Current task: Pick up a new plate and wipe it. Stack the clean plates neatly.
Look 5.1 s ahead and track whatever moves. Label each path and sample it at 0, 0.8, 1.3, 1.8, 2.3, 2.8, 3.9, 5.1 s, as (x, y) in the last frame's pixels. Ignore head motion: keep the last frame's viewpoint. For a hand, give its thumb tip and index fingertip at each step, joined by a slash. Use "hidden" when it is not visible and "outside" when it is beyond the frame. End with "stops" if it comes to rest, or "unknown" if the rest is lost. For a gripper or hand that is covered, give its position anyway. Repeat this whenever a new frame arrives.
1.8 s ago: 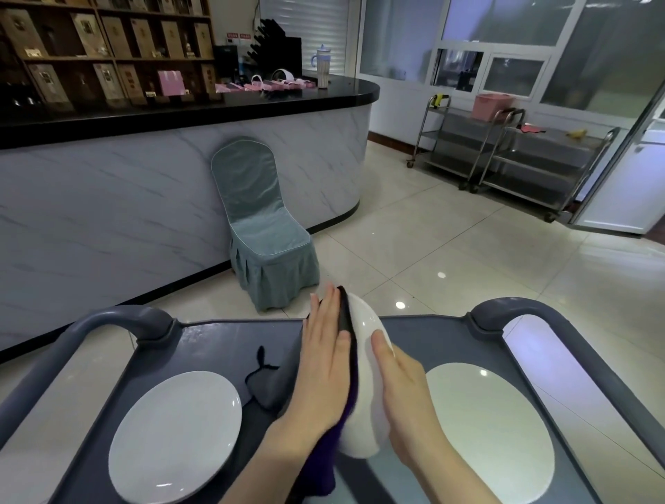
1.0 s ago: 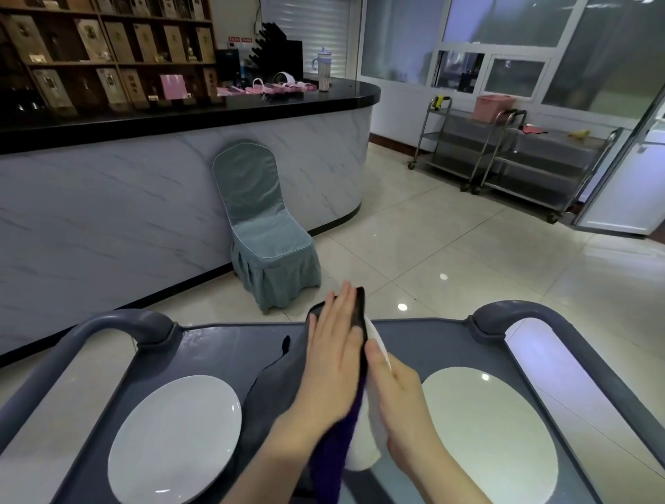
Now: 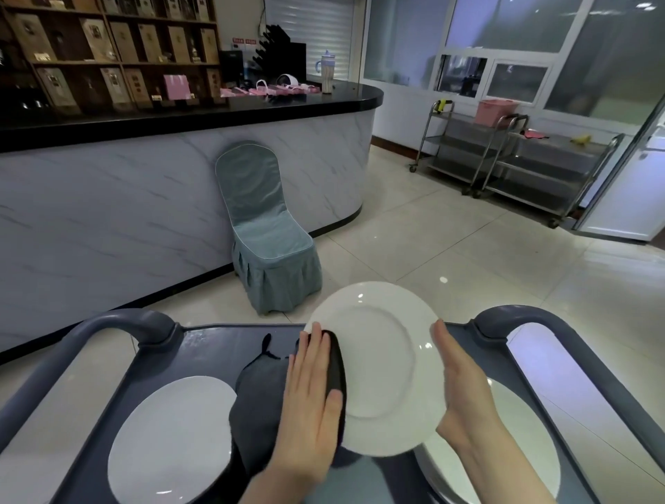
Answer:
white round plate: (374, 369) (369, 354) (359, 398) (361, 396) (365, 387) (378, 383) (288, 388) (174, 439)
purple and gray cloth: (286, 405) (306, 411) (300, 398) (303, 394) (308, 413) (317, 412) (287, 436) (287, 436)
left hand: (336, 382)/(324, 327) (373, 408)/(388, 351) (365, 332)/(368, 295) (355, 342)/(357, 303) (364, 394)/(372, 340) (388, 388)/(392, 338) (240, 378)/(238, 361) (113, 477)/(122, 441)
right hand: (435, 321)/(399, 324) (419, 315)/(393, 323) (384, 349)/(353, 350) (383, 350)/(359, 349) (400, 353)/(373, 352) (417, 349)/(391, 347) (253, 439)/(243, 395) (235, 418)/(228, 394)

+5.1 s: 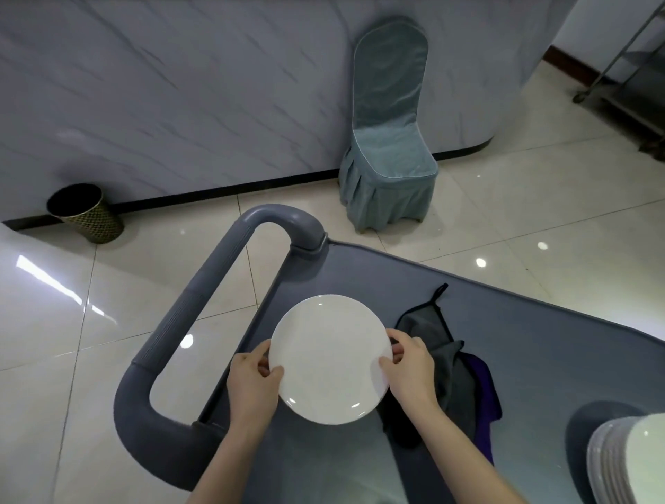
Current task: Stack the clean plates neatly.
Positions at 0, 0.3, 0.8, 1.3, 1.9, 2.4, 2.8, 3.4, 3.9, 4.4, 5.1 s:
white round plate: (652, 459) (652, 459) (652, 459) (652, 459) (625, 476) (632, 479) (561, 420) (506, 405) (495, 404) (516, 377) (525, 369)
purple and gray cloth: (442, 379) (442, 379) (442, 379) (442, 379) (442, 379) (442, 379) (442, 379) (420, 384) (437, 378) (532, 405) (529, 399)
left hand: (277, 371)/(284, 342) (278, 365)/(276, 333) (331, 353)/(334, 343) (643, 446)/(606, 417) (644, 481)/(641, 456) (616, 480)/(626, 449) (562, 438)/(562, 409) (423, 329)/(405, 317) (464, 309)/(450, 311) (620, 470)/(618, 459) (612, 453)/(616, 425)
right hand: (389, 360)/(382, 332) (389, 359)/(381, 331) (426, 361)/(424, 344) outside outside outside outside (615, 397)/(588, 401) (600, 389)/(577, 402) (656, 394)/(623, 404) outside

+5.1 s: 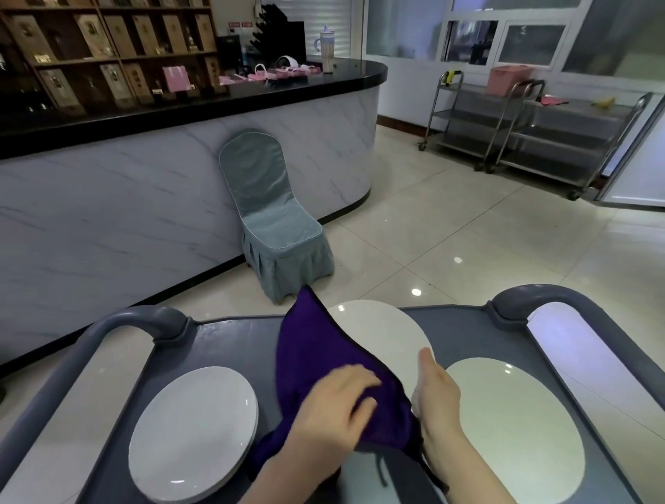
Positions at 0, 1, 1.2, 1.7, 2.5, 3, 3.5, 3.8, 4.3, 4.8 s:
white round plate: (372, 369) (379, 363) (360, 376) (362, 381) (359, 382) (361, 377) (397, 423) (394, 384) (391, 392) (393, 407)
purple and gray cloth: (335, 390) (347, 401) (336, 378) (348, 398) (338, 390) (348, 393) (324, 430) (316, 419) (305, 428) (311, 432)
left hand: (373, 403)/(381, 381) (386, 424)/(392, 376) (391, 371)/(385, 319) (398, 414)/(409, 366) (386, 380)/(386, 332) (403, 420)/(402, 367) (373, 356)/(367, 354) (332, 338)/(339, 346) (328, 337)/(332, 351) (336, 341)/(340, 352)
right hand: (422, 354)/(430, 381) (430, 337)/(412, 363) (405, 342)/(379, 357) (426, 343)/(398, 365) (416, 343)/(393, 369) (428, 337)/(400, 355) (387, 352)/(402, 385) (420, 316)/(427, 347) (413, 319)/(416, 348) (397, 330)/(412, 359)

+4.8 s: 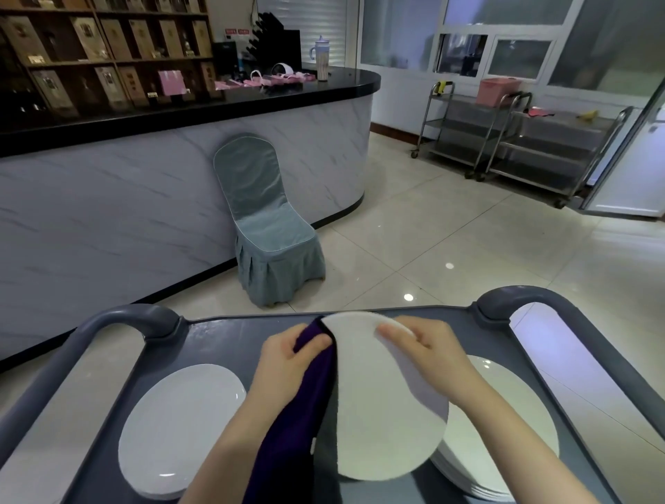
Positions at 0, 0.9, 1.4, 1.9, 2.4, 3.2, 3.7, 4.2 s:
white round plate: (376, 396) (361, 382) (361, 391) (351, 348) (361, 415) (357, 383) (362, 408) (336, 370)
purple and gray cloth: (298, 421) (279, 424) (282, 426) (281, 430) (288, 395) (270, 434) (270, 429) (275, 422)
left hand: (324, 335)/(327, 346) (299, 336)/(307, 348) (299, 345)/(306, 361) (291, 339)/(306, 348) (337, 347)/(326, 358) (290, 351)/(302, 365) (307, 349)/(309, 356) (276, 339)/(284, 357)
right hand: (381, 323)/(395, 351) (385, 314)/(414, 344) (385, 320)/(408, 353) (402, 303)/(417, 343) (345, 339)/(377, 359) (381, 311)/(418, 339) (354, 325)/(396, 344) (371, 316)/(370, 318)

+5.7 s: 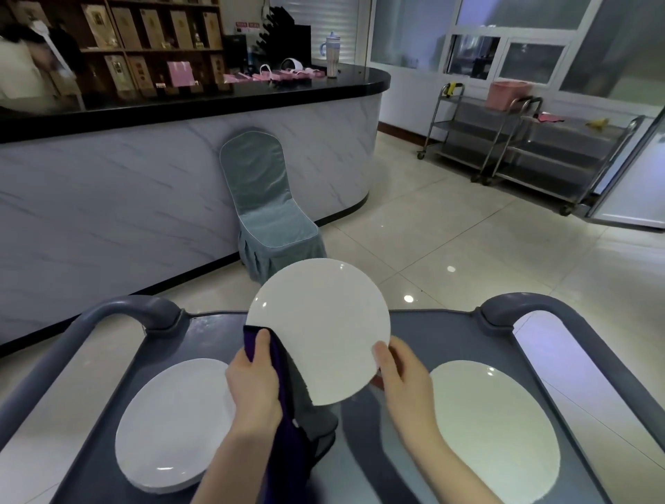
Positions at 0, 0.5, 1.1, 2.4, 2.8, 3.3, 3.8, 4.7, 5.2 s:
white round plate: (318, 331) (337, 351) (347, 336) (367, 366) (368, 391) (372, 394) (372, 325) (369, 360) (369, 366)
purple and gray cloth: (291, 416) (266, 405) (318, 357) (309, 395) (324, 366) (314, 374) (298, 386) (346, 360) (352, 357)
left hand: (263, 331)/(277, 343) (278, 320)/(290, 328) (359, 344)/(350, 294) (325, 325)/(322, 288) (362, 335)/(371, 291) (358, 340)/(368, 295) (346, 372)/(332, 320) (388, 332)/(398, 282) (388, 331)/(396, 282)
right hand: (374, 344)/(369, 342) (380, 374)/(330, 368) (366, 305)/(337, 314) (395, 317)/(375, 335) (397, 329)/(371, 332) (397, 331)/(372, 334) (427, 289)/(402, 293) (400, 323)/(372, 316) (389, 323)/(360, 324)

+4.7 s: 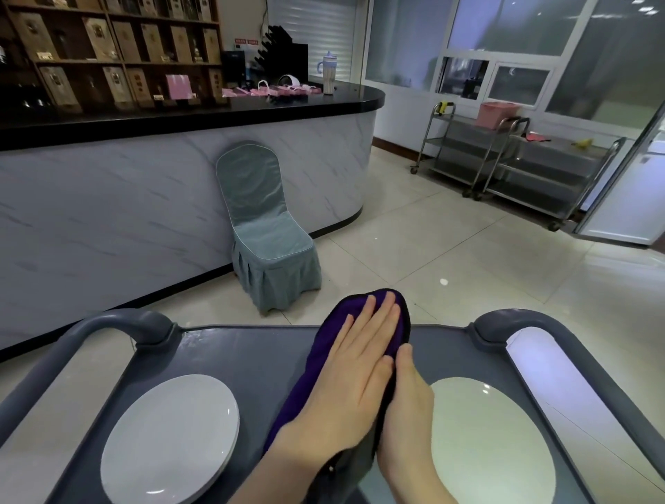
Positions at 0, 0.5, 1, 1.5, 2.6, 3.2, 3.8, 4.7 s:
white round plate: (366, 379) (366, 385) (367, 391) (381, 370) (369, 384) (271, 390) (175, 427) (176, 438)
purple and gray cloth: (343, 379) (349, 377) (310, 399) (308, 405) (322, 404) (260, 463) stops
left hand: (385, 351)/(395, 301) (386, 350)/(393, 301) (338, 381)/(328, 328) (349, 399)/(355, 349) (359, 381)/(353, 337) (240, 382)/(232, 362) (119, 448)/(119, 415) (115, 466)/(104, 448)
right hand: (397, 342)/(370, 335) (386, 342)/(358, 343) (400, 340)/(379, 366) (418, 328)/(406, 353) (391, 343)/(373, 366) (250, 430)/(245, 403) (227, 422)/(233, 390) (228, 427)/(231, 394)

